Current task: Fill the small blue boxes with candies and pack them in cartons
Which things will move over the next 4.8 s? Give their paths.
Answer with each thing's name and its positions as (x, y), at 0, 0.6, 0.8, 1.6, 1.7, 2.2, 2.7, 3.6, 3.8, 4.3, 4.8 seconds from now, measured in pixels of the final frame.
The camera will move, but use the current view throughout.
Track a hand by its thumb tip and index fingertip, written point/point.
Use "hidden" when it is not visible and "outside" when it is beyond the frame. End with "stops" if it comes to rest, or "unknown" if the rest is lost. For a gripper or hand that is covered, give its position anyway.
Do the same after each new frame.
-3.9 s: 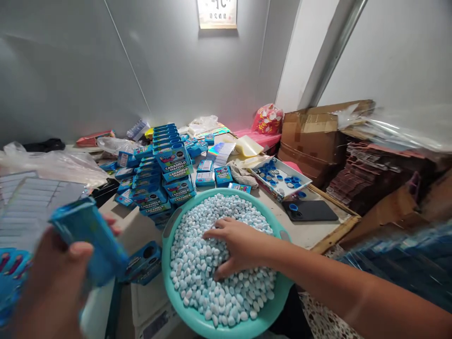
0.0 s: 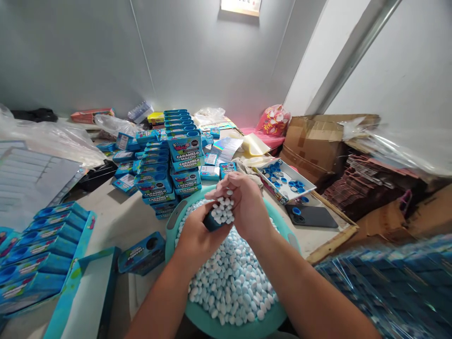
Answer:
small blue candy box: (214, 220) (215, 219) (214, 218) (213, 218) (212, 218) (210, 220) (208, 220) (212, 209) (211, 214) (218, 217) (214, 221)
handful of white and blue candies: hidden hidden hidden hidden hidden hidden hidden hidden hidden (235, 194) (221, 199)
left hand: (232, 219)/(231, 205) (225, 220)/(228, 206) (227, 217)/(228, 206) (225, 217)/(215, 202) (225, 217)/(218, 200) (222, 220)/(217, 206) (222, 216)/(219, 209) (219, 218)/(209, 197) (214, 225)/(211, 192) (228, 224)/(223, 199) (229, 222)/(226, 199)
right hand: (228, 176)/(224, 186) (226, 178)/(223, 189) (225, 177)/(222, 187) (231, 201)/(224, 201) (229, 203)/(223, 209) (216, 207)/(211, 211) (219, 208)/(219, 196) (218, 269)/(223, 241) (222, 241)/(224, 244) (240, 178)/(233, 187) (226, 179)/(222, 190)

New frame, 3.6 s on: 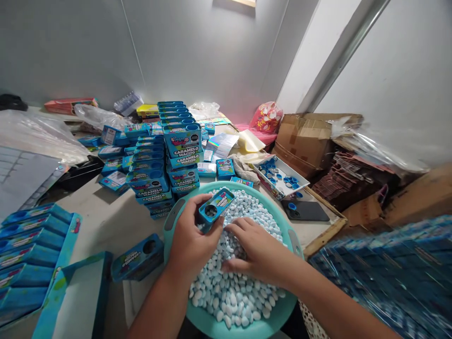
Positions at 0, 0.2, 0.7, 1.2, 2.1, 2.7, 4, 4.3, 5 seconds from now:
small blue candy box: (215, 208) (213, 214) (222, 216) (219, 221) (215, 221) (220, 216) (212, 223) (217, 216) (219, 220)
handful of white and blue candies: hidden hidden (242, 193) (227, 198) (218, 216) hidden hidden hidden hidden
left hand: (222, 218)/(211, 196) (217, 225)/(213, 190) (232, 223)/(226, 198) (234, 222)/(229, 198) (229, 220)/(228, 207) (230, 221)/(220, 196) (221, 222)/(223, 212) (223, 219)/(220, 208) outside
right hand: (222, 270)/(225, 241) (224, 241)/(226, 244) (247, 176)/(240, 186) (232, 177)/(228, 189) (217, 186)/(208, 189) (233, 204)/(226, 211) (233, 212)/(224, 187) (237, 197)/(234, 189) (235, 197)/(231, 189)

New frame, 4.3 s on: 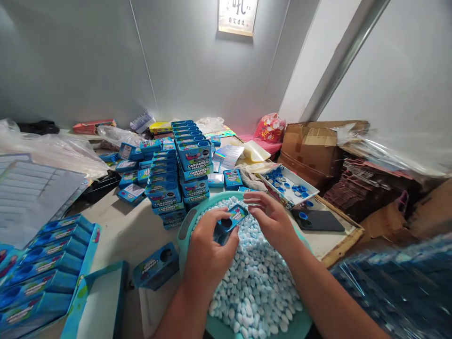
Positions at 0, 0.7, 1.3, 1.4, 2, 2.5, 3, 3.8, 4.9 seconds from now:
small blue candy box: (230, 223) (231, 227) (231, 229) (232, 229) (220, 256) (132, 230) (163, 268) stops
left hand: (235, 227)/(232, 216) outside (170, 277)/(169, 265) (157, 269)/(153, 257) (218, 266)/(211, 233) (138, 229)/(124, 218) (132, 318)/(127, 322) (186, 335)/(196, 317) (169, 256)/(170, 249)
right hand: (248, 205)/(244, 198) (246, 205)/(241, 198) (238, 221)/(234, 203) (235, 228)/(233, 204) (239, 252)/(232, 235) (224, 268)/(215, 257) (226, 272)/(217, 260) (233, 262)/(226, 264) (231, 244)/(226, 245)

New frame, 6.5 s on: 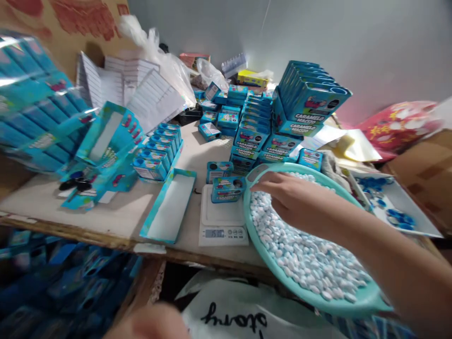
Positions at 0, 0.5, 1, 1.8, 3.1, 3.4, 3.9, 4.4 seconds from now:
right hand: (272, 195)/(250, 191) (273, 224)/(267, 219) (296, 202)/(285, 200) (309, 198)/(302, 195) (303, 202)/(297, 197) stops

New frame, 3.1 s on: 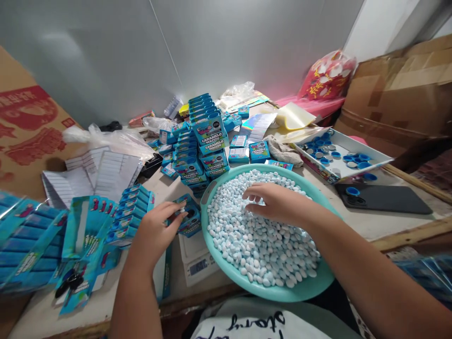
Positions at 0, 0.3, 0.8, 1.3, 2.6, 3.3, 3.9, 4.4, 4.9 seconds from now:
left hand: (186, 213)/(187, 206) (192, 214)/(192, 210) (176, 214)/(178, 207) (219, 235)/(224, 227) (190, 211)/(192, 207) (175, 209)/(177, 199) (175, 213)/(177, 206) (202, 226)/(206, 218) (223, 242)/(228, 243)

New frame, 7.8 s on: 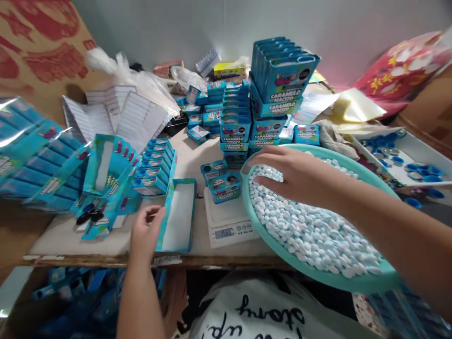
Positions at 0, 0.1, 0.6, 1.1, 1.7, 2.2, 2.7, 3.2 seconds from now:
small blue candy box: (225, 188) (225, 188) (222, 188) (265, 171) (243, 166) (216, 187) stops
right hand: (256, 177)/(246, 168) (240, 177)/(230, 165) (236, 188)/(221, 177) (277, 151)/(271, 153) (281, 153)/(271, 170) (268, 192)/(258, 182) (271, 191)/(263, 189) (271, 191)/(265, 192)

